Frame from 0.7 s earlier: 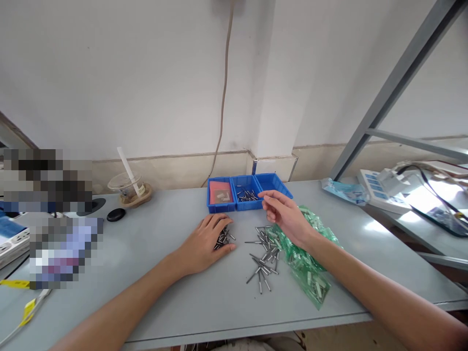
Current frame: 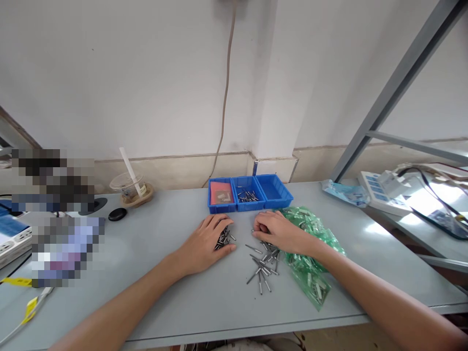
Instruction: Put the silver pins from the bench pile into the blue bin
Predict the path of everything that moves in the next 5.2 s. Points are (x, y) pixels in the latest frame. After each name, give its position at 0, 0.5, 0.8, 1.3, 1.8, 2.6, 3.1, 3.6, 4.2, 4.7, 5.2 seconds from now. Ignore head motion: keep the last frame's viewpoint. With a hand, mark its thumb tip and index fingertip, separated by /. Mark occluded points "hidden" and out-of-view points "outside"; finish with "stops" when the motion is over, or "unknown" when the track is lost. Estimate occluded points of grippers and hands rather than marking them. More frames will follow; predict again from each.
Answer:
silver pin: (255, 230) (256, 202) (256, 198) (254, 206) (252, 208) (261, 197) (259, 201) (256, 206) stops
right hand: (253, 233)/(262, 236) (259, 203)/(260, 211) (260, 204)/(256, 200) (260, 207)/(258, 210) (255, 210)/(258, 213) (264, 200)/(262, 208) (263, 203)/(264, 206) (260, 208)/(263, 209) (260, 205)/(260, 209) (260, 205)/(259, 211) (260, 207)/(256, 209)

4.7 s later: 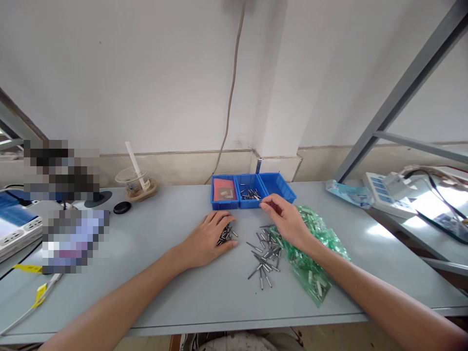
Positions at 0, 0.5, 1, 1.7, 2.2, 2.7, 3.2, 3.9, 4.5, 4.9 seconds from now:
right hand: (264, 203)/(262, 208) (263, 205)/(259, 207) (262, 209)/(263, 212) (268, 196)/(269, 211) (267, 197)/(265, 207) (269, 194)/(266, 203) (267, 193)/(265, 201) (257, 218)/(258, 218) (262, 223)/(264, 225) (263, 223)/(267, 228)

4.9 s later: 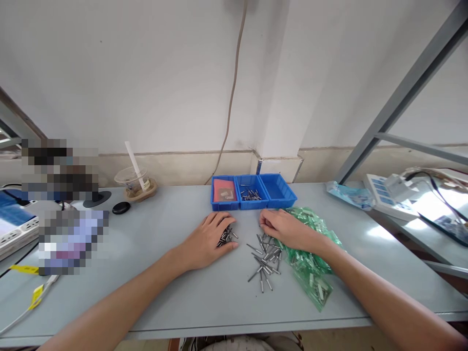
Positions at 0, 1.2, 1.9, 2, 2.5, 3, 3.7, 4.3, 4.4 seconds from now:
silver pin: hidden (260, 214) (260, 217) (260, 217) (254, 219) (254, 219) (255, 219) (255, 206) (256, 206)
right hand: (263, 225)/(267, 230) (263, 215)/(265, 219) (265, 213)/(268, 215) (264, 214)/(267, 215) (264, 220)/(264, 224) (263, 220)/(265, 224) (262, 221)/(266, 226) (265, 213)/(267, 218) (265, 212)/(267, 218)

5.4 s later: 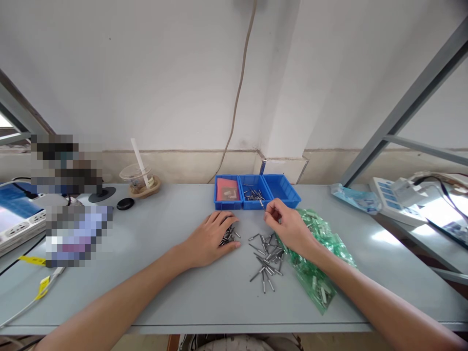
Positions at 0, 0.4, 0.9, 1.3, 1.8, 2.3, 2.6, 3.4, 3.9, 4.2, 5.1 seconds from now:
silver pin: (262, 205) (263, 206) (267, 206) (263, 207) (257, 208) (257, 208) (258, 207) (264, 211) (252, 224) (252, 223) (271, 194)
right hand: (267, 215)/(269, 216) (267, 216)/(269, 216) (270, 215)/(272, 217) (268, 216)/(271, 218) (265, 213)/(264, 214) (266, 208)/(265, 217) (267, 207)/(272, 219) (266, 212)/(266, 213) (262, 222)/(259, 226) (262, 221)/(261, 225) (278, 195)/(277, 205)

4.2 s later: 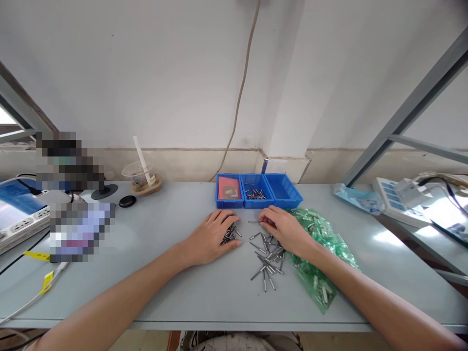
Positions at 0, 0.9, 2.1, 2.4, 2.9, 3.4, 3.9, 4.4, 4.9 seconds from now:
silver pin: (254, 222) (273, 193) (266, 197) (267, 196) hidden hidden hidden hidden hidden
right hand: (264, 220)/(262, 224) (280, 194)/(279, 204) (274, 196)/(273, 208) (273, 196)/(272, 207) (270, 201)/(267, 203) (257, 240)/(263, 237) (258, 230)/(264, 233) stops

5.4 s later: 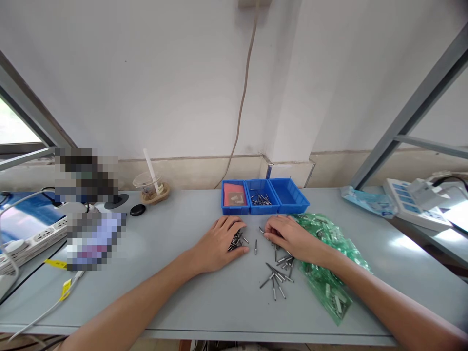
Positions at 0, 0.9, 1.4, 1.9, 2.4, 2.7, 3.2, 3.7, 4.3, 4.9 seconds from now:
silver pin: (262, 230) (267, 216) (267, 216) (266, 217) (266, 217) (266, 216) (265, 216) (267, 211) (270, 210) (269, 205)
right hand: (265, 233)/(272, 238) (272, 217)/(274, 223) (272, 217)/(274, 222) (272, 217)/(273, 222) (272, 218)/(273, 224) (272, 218)/(272, 223) (271, 217)/(271, 223) (274, 213)/(266, 212) (274, 212)/(270, 215) (273, 210)/(271, 214)

